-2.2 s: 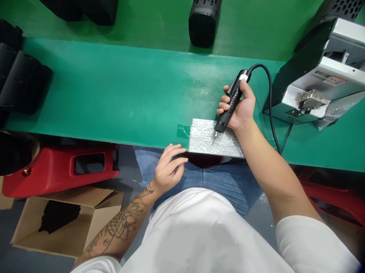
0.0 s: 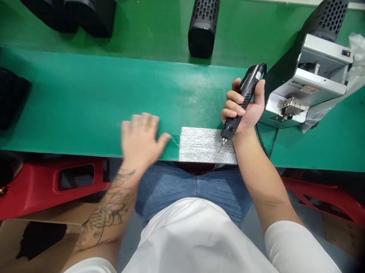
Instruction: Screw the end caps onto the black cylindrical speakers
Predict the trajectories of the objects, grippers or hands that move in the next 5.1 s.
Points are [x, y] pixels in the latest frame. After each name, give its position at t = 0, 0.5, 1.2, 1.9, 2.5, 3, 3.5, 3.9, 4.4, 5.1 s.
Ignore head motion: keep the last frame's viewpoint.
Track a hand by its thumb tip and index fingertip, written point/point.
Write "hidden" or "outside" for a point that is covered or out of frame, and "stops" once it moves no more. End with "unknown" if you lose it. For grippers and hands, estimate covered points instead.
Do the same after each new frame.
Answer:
black electric screwdriver: [242, 102] [254, 100] [276, 143] [265, 147] [261, 147] [257, 147] outside outside hidden hidden
black perforated speaker: [93, 15] [93, 15] [93, 15] [93, 15] [93, 15] outside [214, 154] [211, 150] [210, 147] [210, 147]
left hand: [170, 139]/[161, 122] [178, 146]/[179, 138] [186, 155]/[194, 147] [177, 147]/[177, 145] [125, 31]/[78, 14] [125, 56]/[92, 38] [187, 163]/[183, 130] [186, 159]/[182, 130] [190, 161]/[185, 133] [191, 161]/[186, 133]
right hand: [264, 76]/[237, 79] [293, 73]/[260, 71] [299, 141]/[275, 135] [286, 138]/[263, 137] unknown

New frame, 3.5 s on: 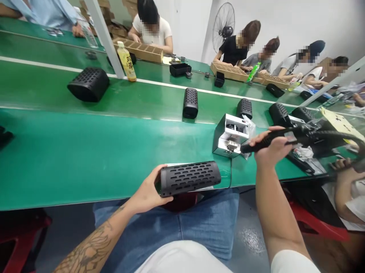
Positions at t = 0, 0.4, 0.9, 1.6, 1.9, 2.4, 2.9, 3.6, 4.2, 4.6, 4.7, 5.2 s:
black electric screwdriver: [277, 139] [257, 133] [269, 174] [254, 173] [251, 173] [265, 155] [252, 137] [264, 160] [225, 176] [217, 174] [216, 175] [258, 132]
left hand: [170, 196]/[167, 166] [169, 192]/[167, 165] [173, 194]/[169, 167] [174, 193]/[169, 167] [175, 194]/[170, 167] stops
right hand: [278, 134]/[268, 132] [258, 129]/[249, 129] [295, 187]/[259, 162] [277, 204]/[236, 167] [277, 197]/[231, 171] [292, 155]/[252, 147] [258, 128]/[249, 131] [316, 157]/[258, 141] [251, 199]/[207, 172] [229, 210]/[201, 177] [216, 208]/[199, 179] [262, 121]/[252, 126]

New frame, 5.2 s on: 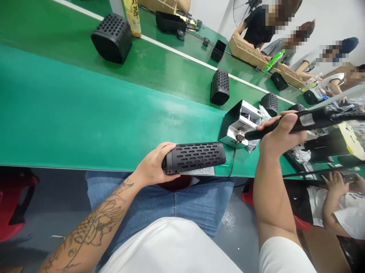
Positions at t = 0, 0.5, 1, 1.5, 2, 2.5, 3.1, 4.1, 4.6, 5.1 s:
black electric screwdriver: [288, 124] [292, 133] [236, 171] [213, 167] [208, 170] [293, 126] [284, 132] [281, 167] [272, 164] [298, 154]
black perforated speaker: [194, 157] [196, 157] [191, 157] [185, 158] [183, 158] [193, 160] [203, 164] [196, 156] stops
left hand: [176, 172]/[177, 146] [179, 172]/[178, 146] [182, 174]/[180, 147] [183, 174]/[181, 148] [182, 172]/[181, 147] [186, 204]/[185, 189] [186, 166]/[205, 149] [184, 169]/[190, 142] stops
right hand: [301, 113]/[280, 117] [311, 121]/[284, 126] [232, 190]/[205, 158] [184, 195]/[186, 169] [176, 194]/[180, 173] [306, 107]/[283, 115] [295, 116]/[279, 123] [270, 170]/[254, 164] [256, 172]/[247, 165] [293, 148]/[272, 142]

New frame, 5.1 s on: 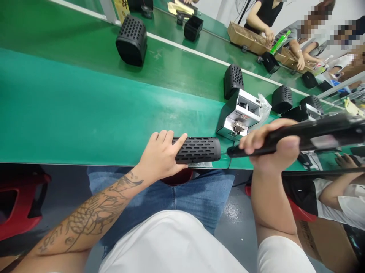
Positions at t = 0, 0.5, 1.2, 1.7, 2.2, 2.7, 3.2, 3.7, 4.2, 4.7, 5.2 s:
black electric screwdriver: [291, 139] [276, 115] [245, 150] [234, 148] [238, 148] [278, 111] [276, 109] [290, 136] [202, 157] [194, 150] [221, 138]
black perforated speaker: [193, 149] [192, 150] [191, 150] [190, 150] [190, 151] [193, 150] [193, 150] [193, 150] [182, 151] [177, 152] [184, 151]
left hand: [183, 163]/[185, 136] [180, 162]/[175, 133] [177, 166]/[171, 134] [176, 165]/[173, 134] [177, 165]/[171, 134] [178, 166]/[172, 135] [179, 166]/[173, 135] [182, 167]/[174, 135] [184, 168]/[176, 134] [184, 166]/[176, 134] [179, 168]/[177, 137]
right hand: [285, 133]/[265, 129] [275, 99]/[268, 110] [222, 156]/[219, 151] [203, 159]/[212, 152] [204, 158]/[211, 149] [273, 96]/[271, 106] [271, 96]/[271, 104] [303, 121]/[292, 122] [165, 163]/[176, 157] [156, 167]/[169, 155] [191, 145]/[199, 132]

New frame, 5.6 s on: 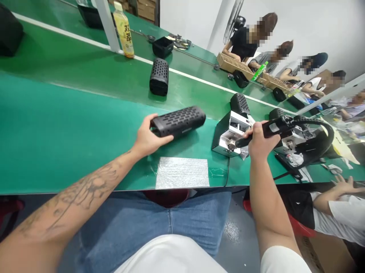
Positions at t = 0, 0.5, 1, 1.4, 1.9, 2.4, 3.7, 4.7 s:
black electric screwdriver: [263, 131] [270, 143] [253, 153] [288, 179] [277, 189] [260, 179] [251, 178] [278, 177]
black perforated speaker: [179, 122] [190, 79] [204, 103] stops
black perforated speaker: [159, 77] [159, 77] [160, 72] [171, 142] [182, 172] [182, 171] [182, 171] [188, 171]
left hand: [171, 138]/[157, 115] [195, 101]/[181, 89] [169, 87]/[150, 76] [154, 162]/[148, 133] [160, 186]/[163, 155] [160, 187]/[164, 157] [161, 188]/[164, 156] [167, 190]/[167, 156]
right hand: [255, 117]/[257, 126] [254, 137]/[260, 137] [251, 146]/[252, 145] [272, 178]/[270, 171] [255, 186]/[253, 180] [234, 174]/[241, 177] [219, 189]/[229, 185] [275, 174]/[269, 168]

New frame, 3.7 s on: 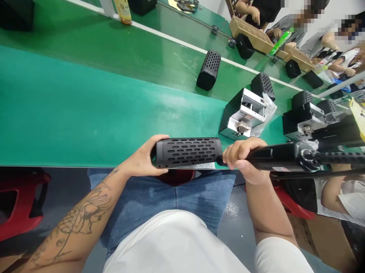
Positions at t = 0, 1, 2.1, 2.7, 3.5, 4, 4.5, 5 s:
black electric screwdriver: [268, 158] [306, 156] [248, 159] [281, 114] [223, 182] [206, 172] [219, 170] [281, 112]
black perforated speaker: [188, 152] [193, 152] [191, 154] [191, 153] [187, 154] [179, 155] [183, 155] [195, 159]
left hand: [166, 168]/[168, 137] [172, 171]/[171, 137] [174, 171]/[173, 137] [173, 169]/[171, 139] [178, 172]/[177, 138] [180, 173]/[178, 139] [182, 173]/[174, 142] [194, 205]/[213, 202]
right hand: [229, 169]/[240, 165] [306, 151]/[291, 148] [199, 171]/[211, 166] [270, 99]/[271, 108] [177, 195]/[192, 176] [155, 190]/[172, 178] [169, 201]/[189, 169] [275, 94]/[275, 105]

